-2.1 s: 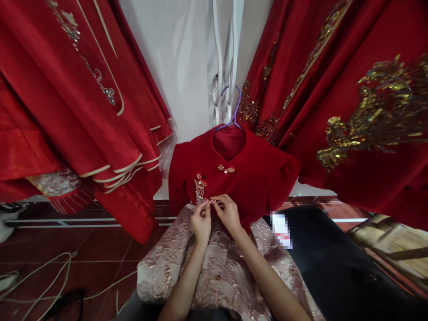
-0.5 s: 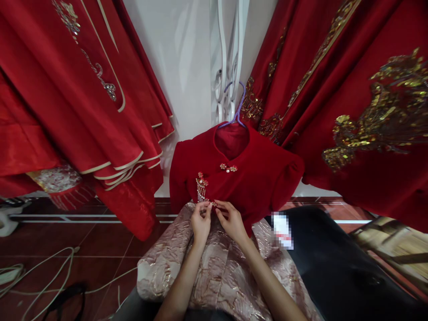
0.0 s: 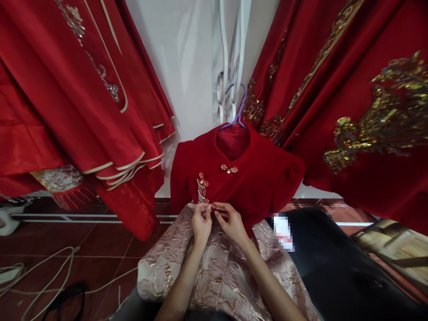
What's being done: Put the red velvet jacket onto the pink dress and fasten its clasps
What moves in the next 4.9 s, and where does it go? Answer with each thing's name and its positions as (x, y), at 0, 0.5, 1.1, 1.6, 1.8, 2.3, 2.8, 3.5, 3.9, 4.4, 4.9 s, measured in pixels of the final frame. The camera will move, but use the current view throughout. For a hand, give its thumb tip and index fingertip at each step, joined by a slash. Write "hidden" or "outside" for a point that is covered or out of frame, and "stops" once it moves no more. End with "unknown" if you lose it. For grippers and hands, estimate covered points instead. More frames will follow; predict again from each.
red velvet jacket: (237, 181) (237, 181) (238, 180) (238, 181) (238, 183) (241, 182) (258, 170) (234, 152) (236, 154) (239, 153) (222, 158)
left hand: (210, 206)/(208, 206) (209, 200)/(212, 202) (204, 182)/(204, 179) (215, 172)/(219, 178) (231, 169)/(230, 167) (230, 167)/(232, 169) (207, 161)/(204, 148) (184, 143)/(189, 136) (188, 142)/(189, 139) (189, 142)/(190, 142) (176, 135)/(176, 134)
right hand: (216, 211)/(214, 204) (222, 212)/(222, 205) (223, 216)/(221, 209) (225, 216)/(223, 215) (228, 217)/(226, 220) (240, 206)/(236, 211) (221, 178)/(242, 160) (258, 153)/(271, 139) (285, 173)/(275, 153) (314, 144)/(302, 138) (276, 152)/(274, 147)

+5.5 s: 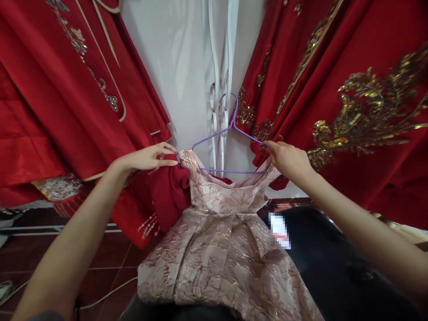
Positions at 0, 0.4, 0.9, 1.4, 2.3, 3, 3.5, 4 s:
red velvet jacket: (171, 192) (182, 190) (178, 185) (184, 206) (196, 203) (194, 204) (219, 209) (178, 194)
pink brocade dress: (224, 243) (226, 240) (228, 240) (230, 256) (232, 260) (232, 259) (242, 261) (229, 244)
left hand: (175, 165)/(175, 163) (192, 152)/(193, 152) (177, 148)/(175, 151) (187, 192)/(188, 192) (214, 183)/(214, 183) (213, 183)/(212, 184) (249, 187)/(244, 188) (175, 164)/(175, 165)
right hand: (269, 151)/(264, 144) (277, 154)/(279, 145) (290, 155)/(291, 154) (292, 188)/(293, 188) (314, 167)/(317, 166) (314, 159)/(315, 157) (278, 138)/(277, 136) (278, 141)/(276, 142)

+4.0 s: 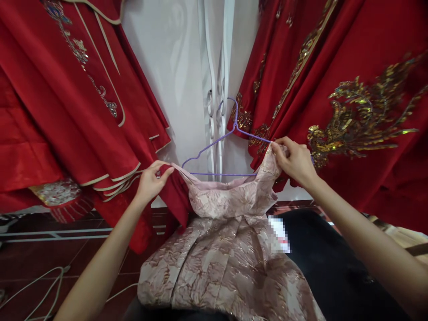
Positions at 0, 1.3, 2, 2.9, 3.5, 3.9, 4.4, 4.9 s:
red velvet jacket: (177, 198) (175, 192) (176, 190) (181, 194) (169, 192) (164, 188) (179, 186) (209, 167)
left hand: (174, 169)/(174, 169) (179, 163)/(173, 164) (185, 158)/(182, 159) (196, 170)/(192, 171) (165, 160)/(163, 163) (163, 145)/(162, 153) (195, 133)/(192, 137) (184, 134)/(183, 138)
right hand: (274, 145)/(272, 146) (270, 145)/(269, 148) (275, 146)/(275, 147) (267, 146)/(266, 152) stops

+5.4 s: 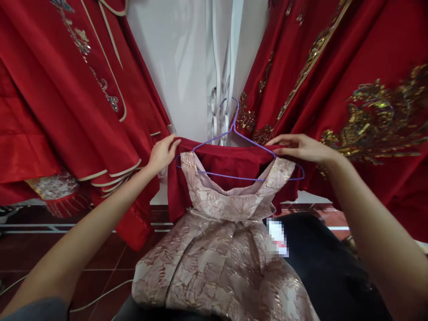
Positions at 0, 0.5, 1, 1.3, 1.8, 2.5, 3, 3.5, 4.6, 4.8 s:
red velvet jacket: (229, 164) (227, 165) (226, 164) (223, 163) (224, 162) (230, 159) (229, 164) (230, 184) stops
left hand: (180, 141)/(181, 142) (182, 164)/(179, 157) (187, 157)/(185, 157) (195, 157)/(195, 156) (188, 165)/(186, 166) (179, 152)/(173, 151) (223, 177)/(216, 176) (226, 177)/(219, 173) (228, 177)/(224, 176) (229, 176)/(225, 176)
right hand: (275, 151)/(267, 147) (285, 171)/(288, 161) (268, 170)/(274, 167) (235, 175)/(236, 172) (238, 180)/(244, 185) (267, 162)/(270, 164) (243, 177)/(249, 177) (236, 174)/(244, 168) (231, 174)/(228, 169) (230, 174)/(230, 169)

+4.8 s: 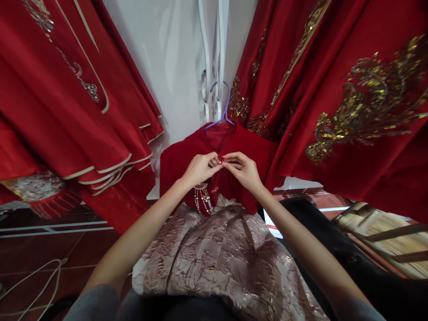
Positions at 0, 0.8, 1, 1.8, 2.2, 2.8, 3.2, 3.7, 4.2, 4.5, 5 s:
red velvet jacket: (223, 177) (222, 176) (223, 177) (227, 174) (230, 171) (225, 172) (223, 171) stops
left hand: (223, 166)/(220, 166) (224, 166)/(221, 168) (223, 167)/(222, 169) (215, 162)/(222, 169) (216, 166)/(221, 169) (188, 181)/(202, 179) (201, 183)/(200, 184) (201, 185)/(201, 185) (201, 189)/(194, 184) (199, 185)/(196, 183) (199, 183)/(197, 180)
right hand: (224, 164)/(224, 159) (224, 165)/(227, 159) (225, 166)/(228, 160) (220, 199)/(227, 185) (232, 187)/(239, 183) (209, 193)/(207, 181) (204, 184)/(211, 177) (205, 186)/(209, 182) (208, 188)/(203, 183) (206, 185)/(202, 183) (205, 184)/(200, 182)

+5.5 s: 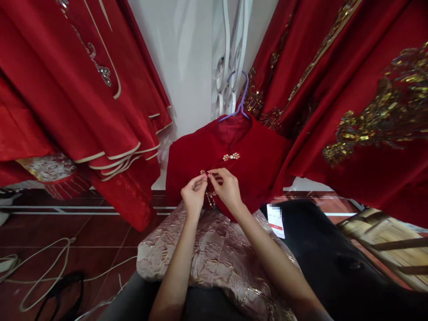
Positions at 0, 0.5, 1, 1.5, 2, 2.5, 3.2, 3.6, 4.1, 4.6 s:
left hand: (207, 179)/(206, 175) (208, 180)/(205, 176) (204, 187)/(202, 179) (217, 202)/(219, 200) (221, 205)/(216, 185) (215, 209)/(192, 195) (210, 200)/(197, 188) (208, 199)/(208, 197) stops
right hand: (211, 175)/(207, 173) (211, 177)/(207, 174) (227, 187)/(221, 183) (225, 198)/(225, 193) (235, 191)/(236, 188) (238, 189)/(239, 187) (225, 198)/(226, 196) (217, 197)/(213, 197) stops

